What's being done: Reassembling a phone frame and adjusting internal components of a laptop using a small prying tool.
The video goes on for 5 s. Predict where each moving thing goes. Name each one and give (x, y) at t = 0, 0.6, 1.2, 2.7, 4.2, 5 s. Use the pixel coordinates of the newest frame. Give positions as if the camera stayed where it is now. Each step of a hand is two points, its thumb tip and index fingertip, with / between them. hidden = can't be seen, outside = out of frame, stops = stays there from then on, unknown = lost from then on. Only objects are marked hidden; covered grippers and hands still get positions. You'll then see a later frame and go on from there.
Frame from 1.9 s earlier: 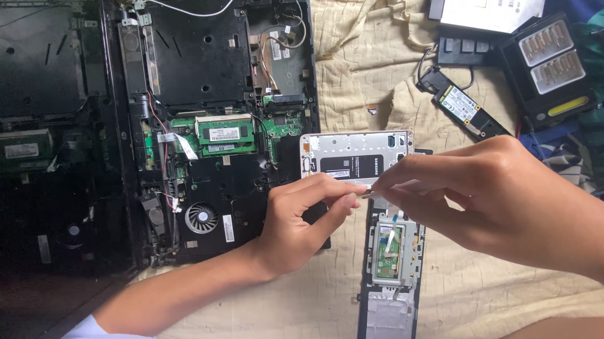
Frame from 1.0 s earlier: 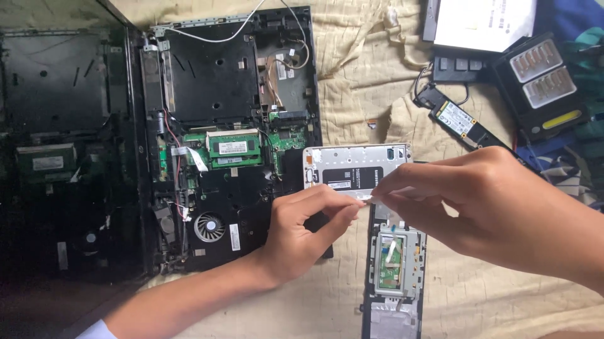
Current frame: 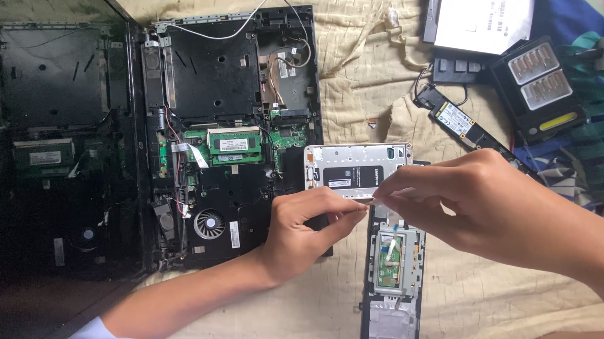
left hand: (359, 219)/(363, 211) (357, 219)/(364, 213) (354, 226)/(359, 226) (360, 220)/(369, 212) (358, 220)/(364, 212) (354, 215)/(360, 208)
right hand: (401, 206)/(389, 209) (400, 205)/(390, 210) (400, 209)/(387, 212) (408, 214)/(395, 218) (393, 213)/(380, 213) (390, 214)/(374, 202)

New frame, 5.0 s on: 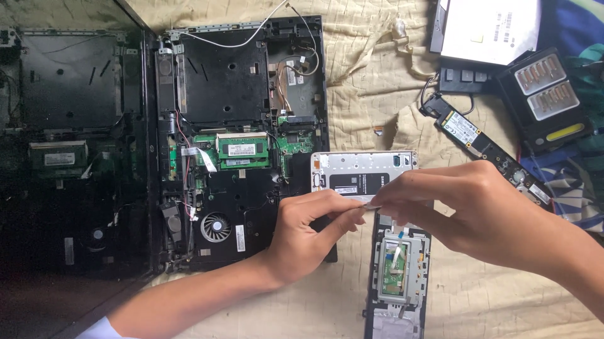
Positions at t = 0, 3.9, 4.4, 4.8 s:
left hand: (361, 219)/(367, 213) outside (333, 208)/(320, 137) (336, 221)/(321, 141)
right hand: (396, 219)/(380, 207) (391, 232)/(378, 228) (393, 210)/(386, 201) (378, 202)/(370, 193)

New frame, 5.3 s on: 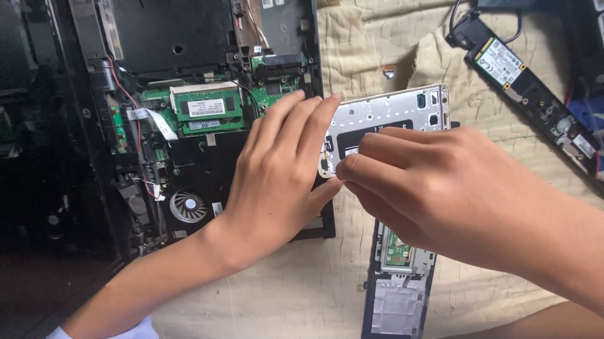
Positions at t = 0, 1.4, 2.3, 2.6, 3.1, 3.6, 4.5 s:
right hand: (362, 187)/(359, 176) (353, 199)/(354, 185) (345, 206)/(350, 198) (335, 203)/(343, 189) (345, 204)/(349, 197) (341, 190)/(341, 181) (361, 210)/(348, 191)

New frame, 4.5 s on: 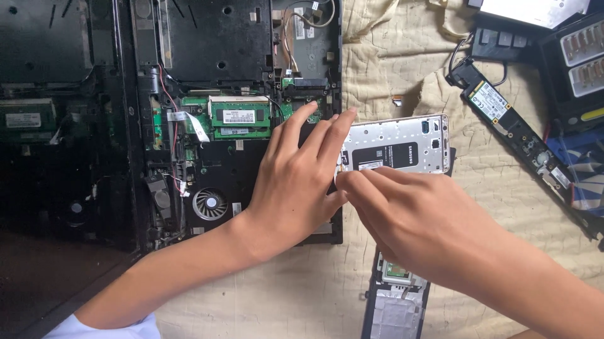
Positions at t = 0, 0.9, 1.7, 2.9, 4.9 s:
silver Samsung phone frame: (392, 151) (393, 147) (412, 154) (403, 153) (396, 132)
slim silver prying tool: hidden hidden (475, 247) (459, 247) hidden
left hand: (342, 180)/(349, 105) (339, 177)/(351, 108) (329, 178)/(360, 114) (346, 180)/(353, 115) (394, 218)/(398, 216)
right hand: (369, 211)/(359, 193) (359, 199)/(359, 187) (360, 211)/(361, 199) (362, 199)/(352, 158) unknown

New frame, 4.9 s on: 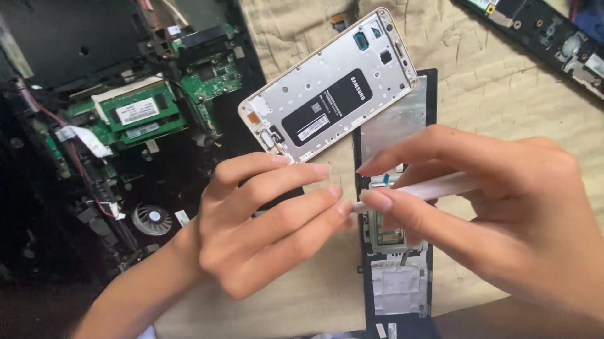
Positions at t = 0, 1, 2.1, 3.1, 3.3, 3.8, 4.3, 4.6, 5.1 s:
silver Samsung phone frame: (328, 89) (333, 108) (330, 112) (333, 115) (329, 113) (327, 119) (326, 116) (321, 118) (322, 120)
slim silver prying tool: hidden (444, 78) (392, 88) (407, 70) (406, 72) (400, 71) (419, 68) (392, 89) (426, 69)
left hand: (347, 207)/(347, 206) (322, 169)/(319, 171) (327, 168)/(325, 165) (327, 172)/(322, 170) (325, 170)/(321, 170) (325, 174)/(316, 176) stops

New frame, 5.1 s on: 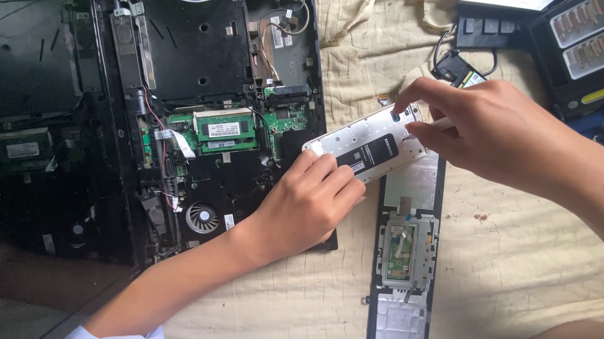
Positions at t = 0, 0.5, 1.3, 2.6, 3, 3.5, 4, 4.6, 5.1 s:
silver Samsung phone frame: (366, 148) (365, 147) (366, 154) (363, 157) (361, 156) (364, 155) (367, 154) (353, 161) (353, 161)
slim silver prying tool: (441, 125) (435, 127) (433, 126) hidden hidden (429, 127) (421, 148) (416, 188) (410, 183)
left hand: (359, 190)/(351, 192) (357, 190)/(347, 193) (363, 206)/(348, 210) (361, 209)/(347, 212) (358, 208)/(345, 213) (359, 209)/(346, 213) (351, 201)/(347, 201) (332, 190)/(321, 188) (332, 189)/(322, 186)
right hand: (421, 128)/(401, 109) (426, 138)/(410, 127) (422, 135)/(400, 121) (409, 144)/(413, 131) (424, 140)/(414, 124) (440, 135)/(422, 125) (424, 165)/(399, 148) (402, 208)/(382, 184) (397, 204)/(377, 180)

